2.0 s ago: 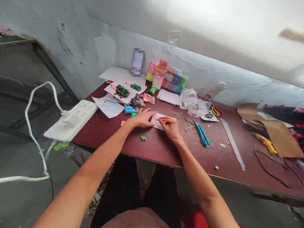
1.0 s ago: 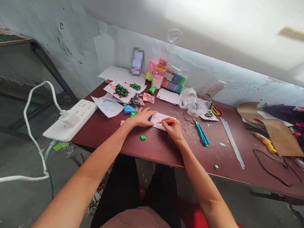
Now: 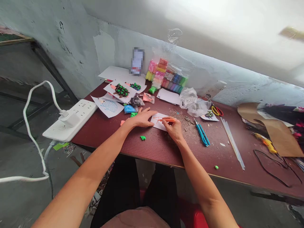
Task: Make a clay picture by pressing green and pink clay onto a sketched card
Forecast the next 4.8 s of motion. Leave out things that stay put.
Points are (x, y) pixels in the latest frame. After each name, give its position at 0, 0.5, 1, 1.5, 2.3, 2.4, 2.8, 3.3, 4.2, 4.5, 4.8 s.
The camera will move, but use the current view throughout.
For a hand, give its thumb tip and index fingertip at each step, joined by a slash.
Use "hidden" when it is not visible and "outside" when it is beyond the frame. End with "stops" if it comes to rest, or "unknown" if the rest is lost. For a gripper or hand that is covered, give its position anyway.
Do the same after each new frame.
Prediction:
orange marker pen: (168, 120) (168, 120) (169, 120) (169, 121) (180, 120) (180, 120) (181, 119) (179, 120) (171, 120) (169, 121) (175, 120)
right hand: (163, 120)/(160, 121) (163, 120)/(160, 121) (162, 120)/(160, 121) (163, 122)/(160, 123) (175, 122)/(173, 125) (176, 122)/(172, 125) (177, 120)/(174, 122) (176, 121)/(175, 124) (165, 121)/(162, 123) (163, 121)/(160, 123) (170, 121)/(168, 123)

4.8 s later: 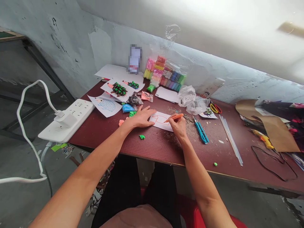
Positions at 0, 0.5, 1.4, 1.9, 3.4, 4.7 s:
orange marker pen: (174, 118) (173, 122) (170, 122) (176, 121) (176, 122) (168, 123)
right hand: (169, 119)/(167, 121) (167, 121)/(164, 124) (164, 122)/(161, 125) (171, 121)/(169, 124) (172, 123)/(170, 125) (163, 122)/(161, 125)

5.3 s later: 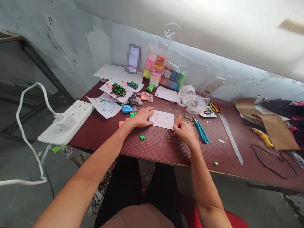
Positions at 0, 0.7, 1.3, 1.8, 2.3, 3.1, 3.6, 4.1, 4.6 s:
left hand: (152, 123)/(154, 115) (152, 122)/(157, 111) (150, 116)/(157, 110) (150, 98)/(154, 102) (150, 114)/(157, 109) (153, 122)/(153, 117) stops
right hand: (175, 126)/(175, 130) (175, 126)/(177, 132) (172, 122)/(172, 126) (141, 125)/(135, 125) (158, 126)/(154, 126) stops

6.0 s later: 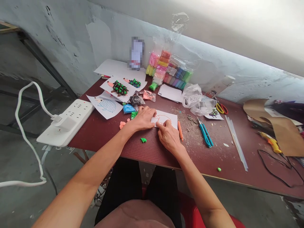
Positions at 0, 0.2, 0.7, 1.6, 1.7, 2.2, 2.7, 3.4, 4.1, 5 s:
left hand: (153, 123)/(155, 117) (153, 123)/(155, 117) (153, 123)/(155, 118) (152, 122)/(155, 118) (152, 122)/(154, 117) (151, 116)/(156, 116) (152, 114)/(159, 114) (155, 122)/(160, 122) (151, 116)/(156, 119) (150, 113)/(154, 114)
right hand: (160, 128)/(156, 125) (161, 128)/(156, 125) (162, 128)/(156, 123) (161, 128)/(157, 125) (161, 128)/(156, 126) (157, 129)/(156, 131) (165, 128)/(159, 126) (159, 128)/(157, 124) (160, 131)/(154, 134) (150, 134)/(147, 134)

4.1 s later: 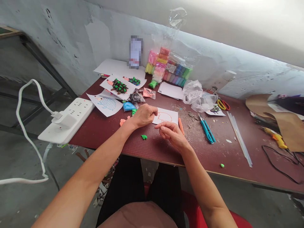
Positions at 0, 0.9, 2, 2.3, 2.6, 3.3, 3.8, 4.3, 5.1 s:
left hand: (151, 114)/(156, 116) (150, 111)/(154, 112) (153, 120)/(152, 117) stops
right hand: (160, 127)/(154, 130) (150, 131)/(147, 132) (163, 125)/(157, 121) stops

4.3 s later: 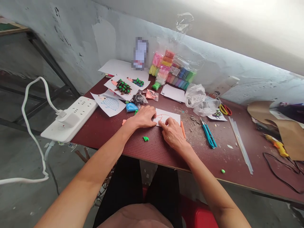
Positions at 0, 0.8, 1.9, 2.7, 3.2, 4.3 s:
right hand: (165, 128)/(159, 124) (165, 128)/(159, 124) (166, 127)/(161, 122) (170, 123)/(164, 117) (162, 127)/(161, 125) (160, 128)/(160, 124)

